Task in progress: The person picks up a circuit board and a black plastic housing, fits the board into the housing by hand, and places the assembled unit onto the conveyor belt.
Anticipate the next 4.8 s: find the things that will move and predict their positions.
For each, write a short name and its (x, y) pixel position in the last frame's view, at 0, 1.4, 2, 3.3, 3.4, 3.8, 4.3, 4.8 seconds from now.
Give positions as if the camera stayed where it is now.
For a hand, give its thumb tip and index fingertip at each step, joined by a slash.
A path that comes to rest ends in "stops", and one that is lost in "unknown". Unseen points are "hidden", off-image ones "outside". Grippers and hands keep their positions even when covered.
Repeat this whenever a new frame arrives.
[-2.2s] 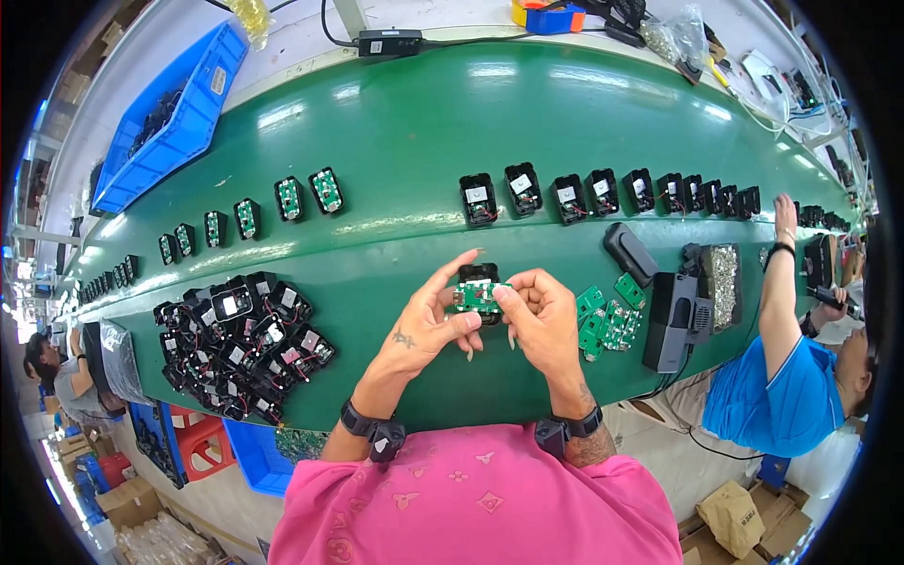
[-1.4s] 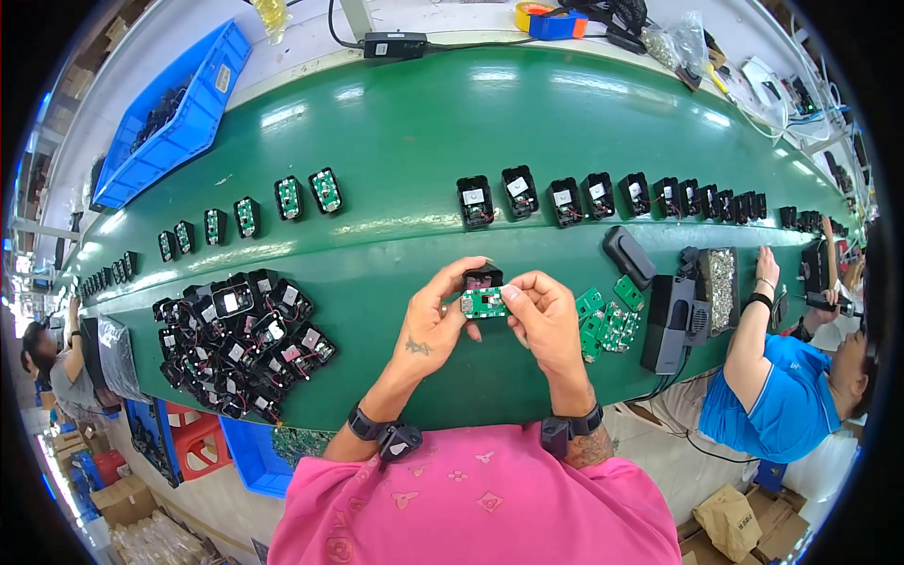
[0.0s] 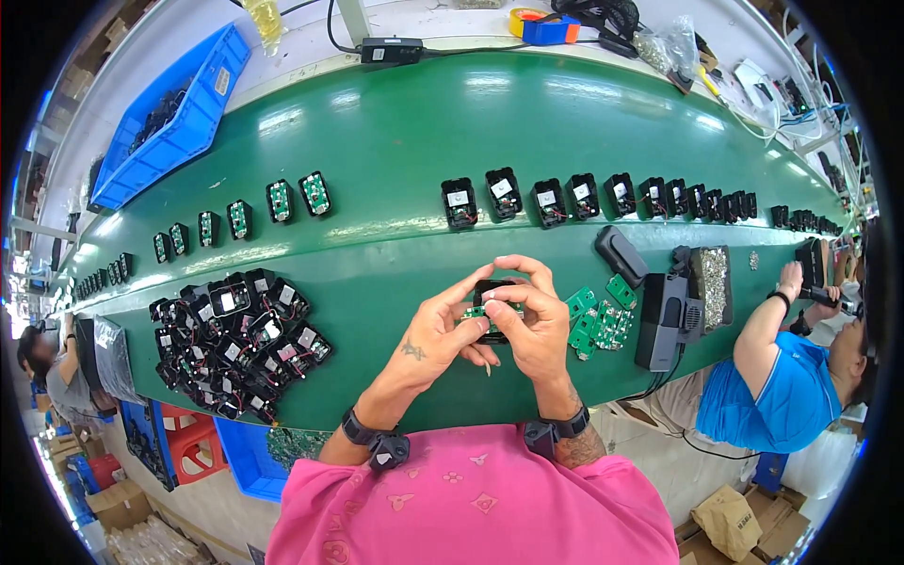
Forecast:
black plastic housing: (493, 307) (469, 280) (465, 282) (482, 275) (478, 270) (481, 258) (495, 271) (481, 274)
green circuit board: (477, 315) (471, 302) (474, 298) (484, 295) (479, 292) (481, 275) (497, 278) (483, 276)
left hand: (483, 323)/(486, 271) (462, 315)/(472, 251) (461, 317)/(476, 264) (468, 304)/(475, 261) (464, 292)/(468, 256) (466, 282)/(459, 239) (485, 276)/(487, 254) (476, 272)/(477, 254)
right hand: (487, 308)/(486, 298) (491, 317)/(490, 311) (484, 313)/(484, 310) (481, 286)/(487, 306) (479, 290)/(485, 309) (489, 284)/(492, 293) (507, 287)/(517, 278) (494, 273)/(489, 245)

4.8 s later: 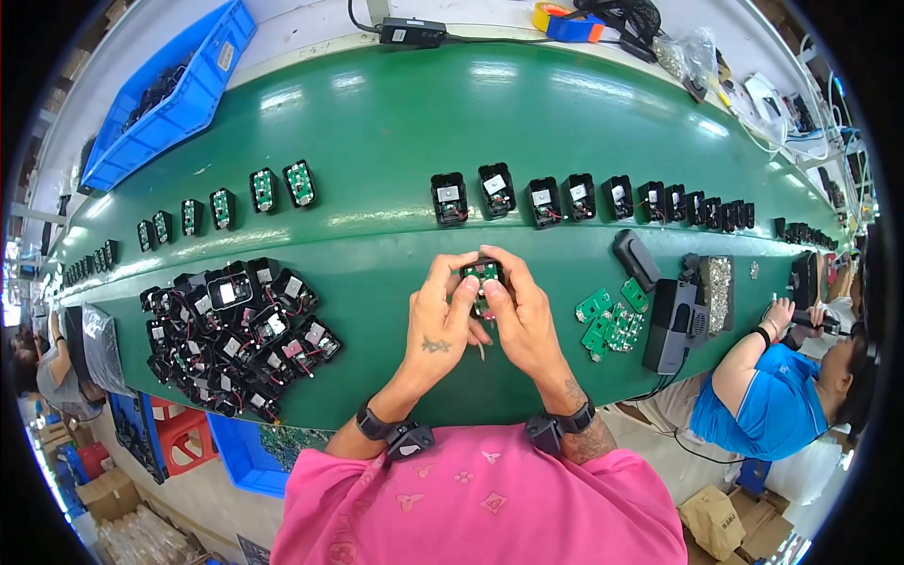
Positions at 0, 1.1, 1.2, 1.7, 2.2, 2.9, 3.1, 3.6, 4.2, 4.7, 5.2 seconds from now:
black plastic housing: (482, 284) (340, 183) (320, 178) stops
green circuit board: (482, 285) (340, 182) (336, 181) (319, 177) stops
black plastic housing: (449, 199) (449, 199) (449, 199) (447, 219) (469, 266) (486, 285) (494, 284) (486, 282) (495, 290) (488, 268) (495, 286)
green circuit board: (592, 305) (587, 309) (582, 299) (550, 287) (492, 284) (481, 287) (488, 291) (485, 282) (487, 294) (491, 282) (490, 307)
left hand: (473, 279)/(473, 260) (342, 181)/(326, 155) (377, 194)/(356, 145) (469, 251)/(474, 223) (481, 293)/(494, 281) (487, 307)/(490, 252) (496, 309)/(496, 258) (490, 298)/(490, 254) (488, 299)/(491, 255) (481, 296)/(480, 246) (481, 318)/(497, 266)
right hand: (492, 282)/(487, 251) (597, 327)/(594, 288) (593, 318)/(593, 287) (560, 287)/(552, 282) (506, 289)/(505, 274) (498, 298)/(504, 278) (498, 294)/(500, 275) (506, 290)/(513, 277) (504, 295)/(502, 281) (511, 296)/(514, 295) (506, 322)/(511, 323)

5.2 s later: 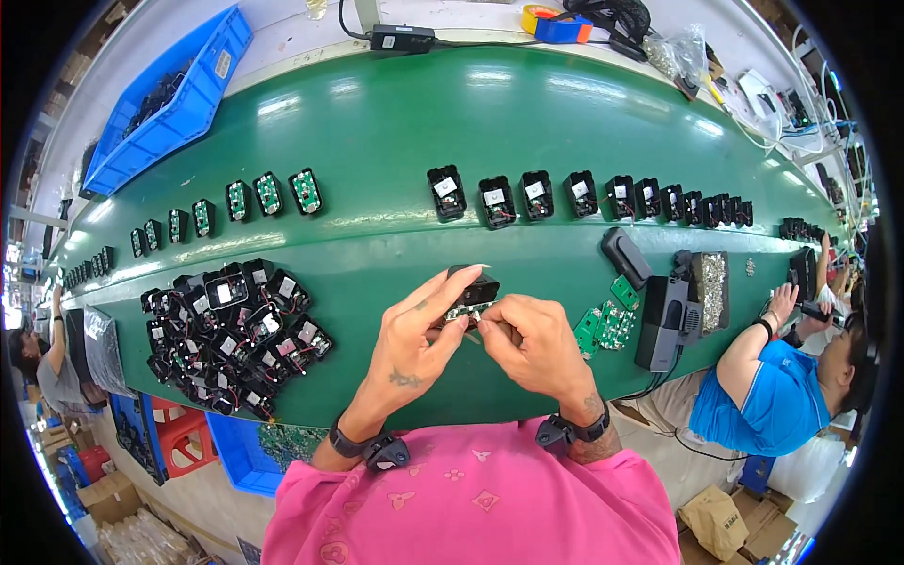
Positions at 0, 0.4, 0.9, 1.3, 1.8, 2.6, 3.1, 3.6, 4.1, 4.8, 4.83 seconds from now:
black plastic housing: (473, 288) (468, 279) (445, 267) (456, 271) (476, 282) (440, 265) (421, 265) (342, 196) (305, 177) stops
green circuit board: (470, 309) (471, 299) (450, 275) (455, 281) (469, 289) (438, 261) (419, 260) (345, 193) (305, 177) stops
black plastic housing: (446, 194) (446, 194) (446, 194) (446, 194) (446, 194) (446, 194) (446, 194) (446, 194) (446, 194) (444, 247) (444, 250)
left hand: (461, 321)/(476, 269) (459, 314)/(481, 268) (466, 282)/(459, 234) (473, 294)/(476, 234) (484, 273)/(487, 239) (442, 262)/(444, 239) (427, 256)/(430, 240) (345, 233)/(347, 221) (412, 228)/(380, 196) (452, 274)/(458, 238) (451, 279)/(459, 244)
right hand: (486, 324)/(492, 325) (481, 316)/(487, 316) (487, 264)/(492, 263) (488, 269)/(490, 271) (500, 265)/(512, 286) (456, 261)/(463, 245) (440, 260)/(441, 234) (368, 181)/(371, 162) (421, 171)/(433, 145) (581, 320)/(595, 295) (584, 317)/(595, 296)

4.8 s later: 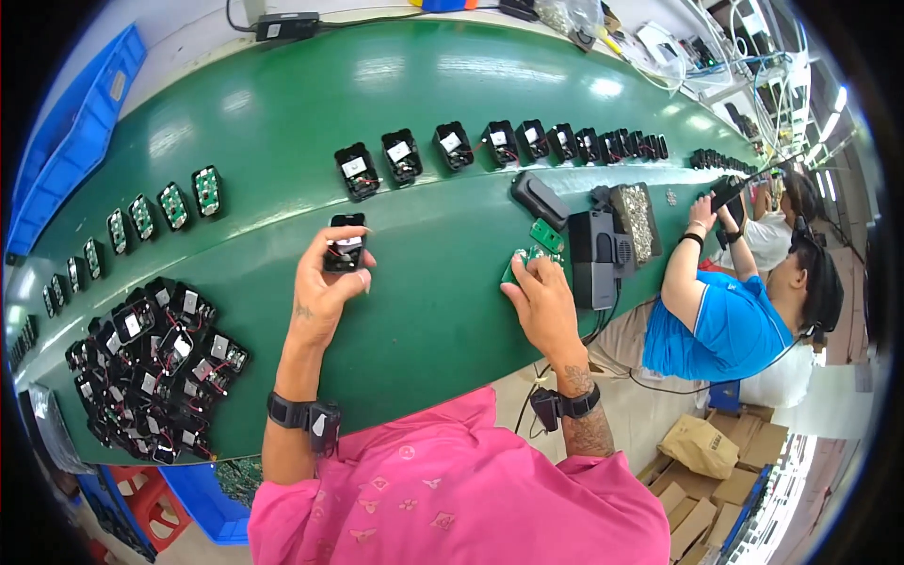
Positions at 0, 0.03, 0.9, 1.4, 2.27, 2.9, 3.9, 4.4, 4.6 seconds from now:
black plastic housing: (346, 243) (347, 247) (351, 256) (359, 263) (367, 281) (372, 242) (372, 259) stops
green circuit board: (520, 264) (519, 262) (375, 273) (372, 272) (362, 277) (381, 259) (389, 275) stops
left hand: (359, 268)/(358, 228) (359, 273)/(360, 234) (386, 286)/(365, 222) (378, 287)/(366, 231) (380, 287)/(375, 245) (383, 266)/(361, 213) (383, 288)/(388, 232) stops
right hand: (508, 289)/(516, 260) (510, 285)/(517, 261) (396, 255)/(392, 268) (399, 260)/(399, 263) (364, 266)/(363, 260) (395, 272)/(396, 264) (407, 285)/(413, 282) stops

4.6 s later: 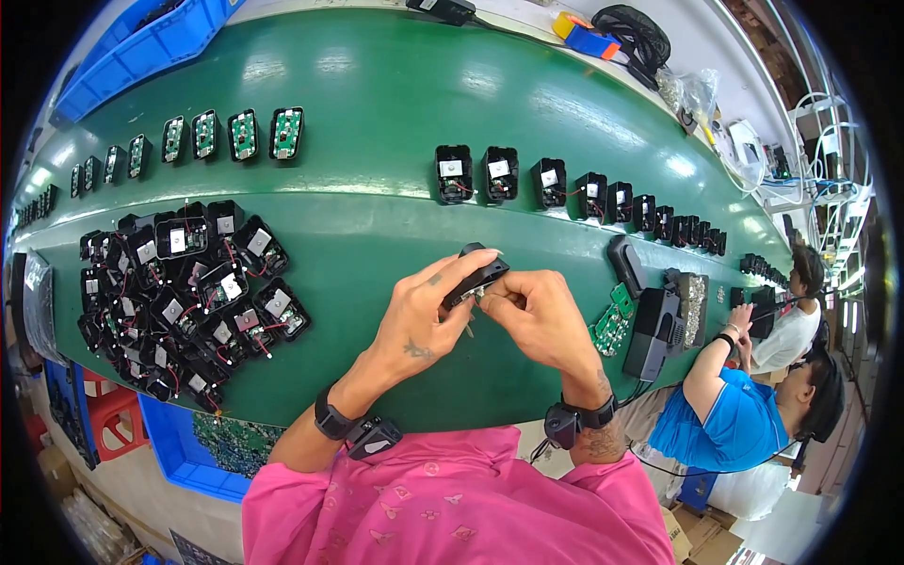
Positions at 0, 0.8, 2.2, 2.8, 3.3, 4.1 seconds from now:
black plastic housing: (475, 275) (424, 242) (448, 261) (457, 269) (384, 191) (339, 129)
green circuit board: (475, 291) (434, 254) (451, 258) (458, 269) (384, 189) (339, 128)
black plastic housing: (453, 174) (453, 174) (453, 174) (453, 174) (453, 174) (471, 218)
left hand: (465, 301)/(490, 252) (433, 277)/(426, 219) (451, 251)/(445, 230) (451, 258)/(448, 236) (379, 177)/(378, 161) (459, 231)/(470, 167)
right hand: (489, 302)/(490, 306) (455, 245)/(460, 249) (465, 262)/(468, 253) (471, 262)/(470, 227) (483, 259)/(487, 228) (480, 246)/(499, 232)

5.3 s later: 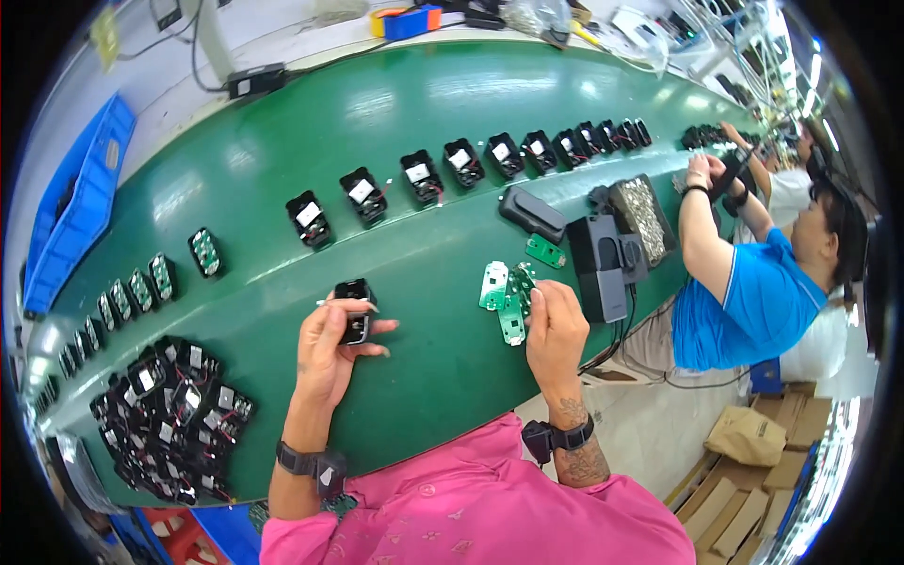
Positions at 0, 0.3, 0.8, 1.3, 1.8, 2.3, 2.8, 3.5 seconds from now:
black plastic housing: (352, 311) (399, 329) (395, 333) (396, 312) (392, 310) (397, 318) (384, 323) (394, 300)
green circuit board: (524, 285) (453, 283) (398, 317) (403, 312) (399, 318) (406, 323) (384, 314) (397, 297)
left hand: (338, 304)/(370, 311) (403, 330)/(414, 340) (403, 328)/(414, 340) (405, 330)/(409, 311) (393, 321)/(387, 274) (397, 316)/(403, 281) (387, 331)/(380, 285) (393, 311)/(382, 271)
right hand: (532, 294)/(531, 288) (466, 302)/(462, 283) (428, 329)/(412, 309) (434, 329)/(413, 309) (427, 329)/(403, 304) (403, 305)/(394, 304) (403, 314)/(403, 289) (414, 311)/(415, 293)

